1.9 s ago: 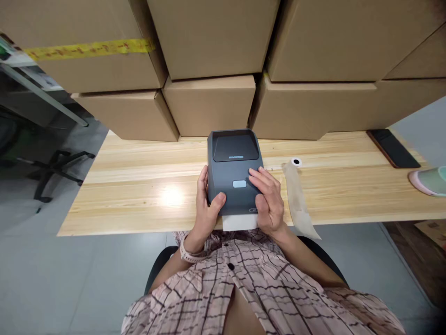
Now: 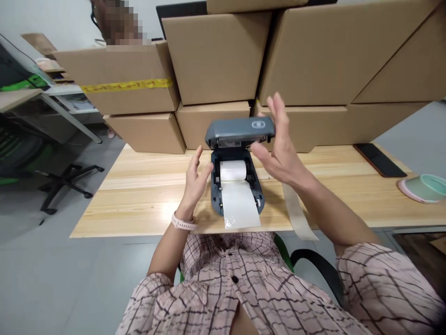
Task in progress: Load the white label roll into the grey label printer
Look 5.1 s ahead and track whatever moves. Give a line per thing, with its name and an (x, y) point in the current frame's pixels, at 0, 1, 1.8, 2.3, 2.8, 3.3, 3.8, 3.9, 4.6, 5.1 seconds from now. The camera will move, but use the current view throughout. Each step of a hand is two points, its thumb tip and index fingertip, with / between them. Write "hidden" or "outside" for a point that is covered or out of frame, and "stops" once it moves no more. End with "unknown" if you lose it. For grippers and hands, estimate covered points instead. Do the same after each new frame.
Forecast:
grey label printer with hinged lid: (236, 163) (233, 151) stops
large white label roll: (233, 170) (231, 171) (268, 154) stops
small white paper roll with black core: (287, 172) (287, 172) (287, 172) (285, 177) (231, 170) (231, 176) stops
left hand: (211, 164)/(203, 147) (217, 178)/(215, 159) (216, 179)/(215, 159) (216, 179)/(216, 160) (217, 178)/(217, 160) (217, 179)/(217, 160) (222, 176)/(217, 159) (223, 176)/(216, 159) (224, 175)/(216, 159) (220, 176)/(207, 161)
right hand: (250, 144)/(278, 88) (231, 179)/(210, 153) (265, 158)/(260, 133) (289, 182)/(279, 174) (228, 171)/(217, 162) (231, 183)/(222, 177) (236, 208)/(224, 202) (234, 209)/(222, 203) (235, 212)/(224, 205) (281, 124)/(289, 88)

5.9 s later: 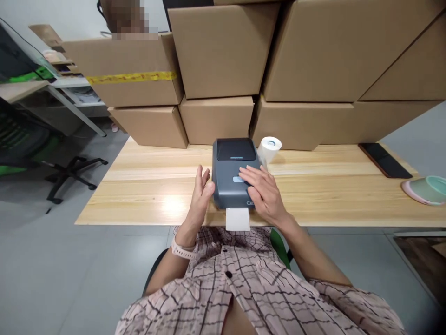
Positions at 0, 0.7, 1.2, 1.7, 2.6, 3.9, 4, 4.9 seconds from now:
grey label printer with hinged lid: (238, 173) (237, 172) (237, 172) (238, 162) (235, 147) stops
large white label roll: (269, 150) (269, 150) (269, 150) (269, 150) (269, 150) (268, 147) (277, 138) (234, 164)
small white paper roll with black core: (233, 171) (233, 171) (233, 171) (233, 171) (233, 170) (284, 165) stops
left hand: (213, 181)/(200, 165) (227, 211)/(226, 224) (227, 210)/(224, 229) (215, 173)/(210, 163) unknown
right hand: (251, 187)/(237, 175) (252, 189)/(240, 181) (242, 194)/(237, 185) (259, 161)/(278, 116) (233, 171)/(227, 173) (267, 144)/(262, 134) (273, 131)/(265, 125) (239, 192)/(229, 177)

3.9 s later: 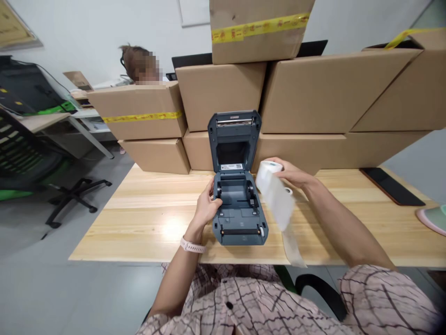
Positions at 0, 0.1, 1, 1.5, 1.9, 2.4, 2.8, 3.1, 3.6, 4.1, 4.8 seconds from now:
grey label printer with hinged lid: (236, 177) (236, 177) (236, 177) (236, 177) (236, 177) (236, 177) (236, 177) (236, 177) (238, 181) (238, 203) (238, 204)
large white label roll: (268, 176) (277, 168) (235, 193) (235, 193) (235, 193) (235, 193) (235, 193) (235, 193) (235, 193) hidden hidden
left hand: (220, 203)/(219, 176) (220, 203)/(218, 176) (220, 202)/(218, 176) (230, 213)/(227, 187) (251, 244)/(250, 214) (265, 263)/(255, 215) (261, 261)/(255, 217) (249, 250)/(256, 217) (252, 276)/(261, 264) (227, 211)/(211, 190) (226, 246)/(228, 268)
right hand: (267, 173)/(262, 162) (272, 162)/(264, 156) (241, 226)/(230, 209) (243, 249)/(235, 227) (266, 267)/(251, 247) (269, 267)/(254, 247) (270, 265)/(254, 246) (283, 203)/(274, 181) (277, 129)/(254, 126) (261, 232)/(246, 215) (253, 234)/(244, 214)

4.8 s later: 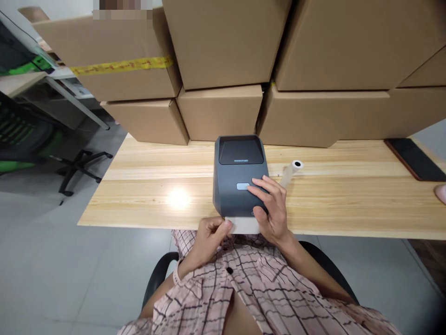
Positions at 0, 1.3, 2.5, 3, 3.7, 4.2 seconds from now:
grey label printer with hinged lid: (241, 177) (243, 178) (240, 146) stops
large white label roll: hidden hidden (236, 165) (293, 145) (276, 149) (276, 149)
small white paper roll with black core: (295, 167) (295, 167) (295, 167) (295, 167) (295, 167) (268, 171)
left hand: (226, 218)/(227, 237) (208, 203)/(210, 175) (219, 173)/(223, 157) (219, 174)/(223, 153) stops
right hand: (256, 208)/(247, 188) (279, 218)/(273, 174) (232, 178)/(218, 146) (290, 165)/(272, 108) (295, 154)/(291, 130) (269, 181)/(254, 167)

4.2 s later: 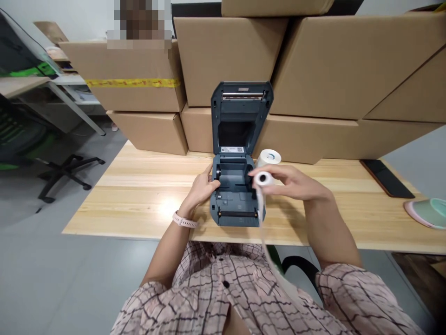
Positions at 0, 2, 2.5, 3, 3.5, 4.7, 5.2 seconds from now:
grey label printer with hinged lid: (237, 158) (238, 174) (237, 187) (237, 187) (237, 187) (239, 160) (237, 157)
small white paper roll with black core: (262, 181) (234, 185) stops
left hand: (216, 185)/(219, 163) (199, 160)/(205, 158) (226, 197)/(211, 173) (210, 221)/(212, 238) (237, 242)/(227, 264) (228, 177)/(217, 153) (225, 182)/(216, 154)
right hand: (263, 191)/(249, 177) (284, 143)/(254, 132) (255, 202)/(240, 188) (257, 202)/(241, 191) (251, 207)/(241, 196) (257, 115)/(292, 68) (236, 178)/(232, 180)

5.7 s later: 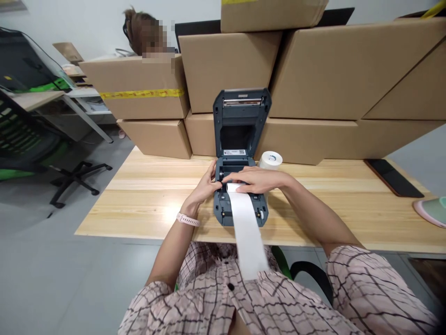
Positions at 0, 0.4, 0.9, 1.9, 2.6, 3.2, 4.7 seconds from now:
large white label roll: (270, 163) (270, 163) (270, 163) (243, 172) (233, 179) stops
small white paper roll with black core: (236, 187) (299, 182) (294, 179) stops
right hand: (235, 188)/(223, 183) (296, 189)/(285, 179) (296, 182)/(290, 166) (241, 185)/(233, 167) (238, 202)/(226, 188) (227, 234)/(229, 211) (269, 188)/(267, 147)

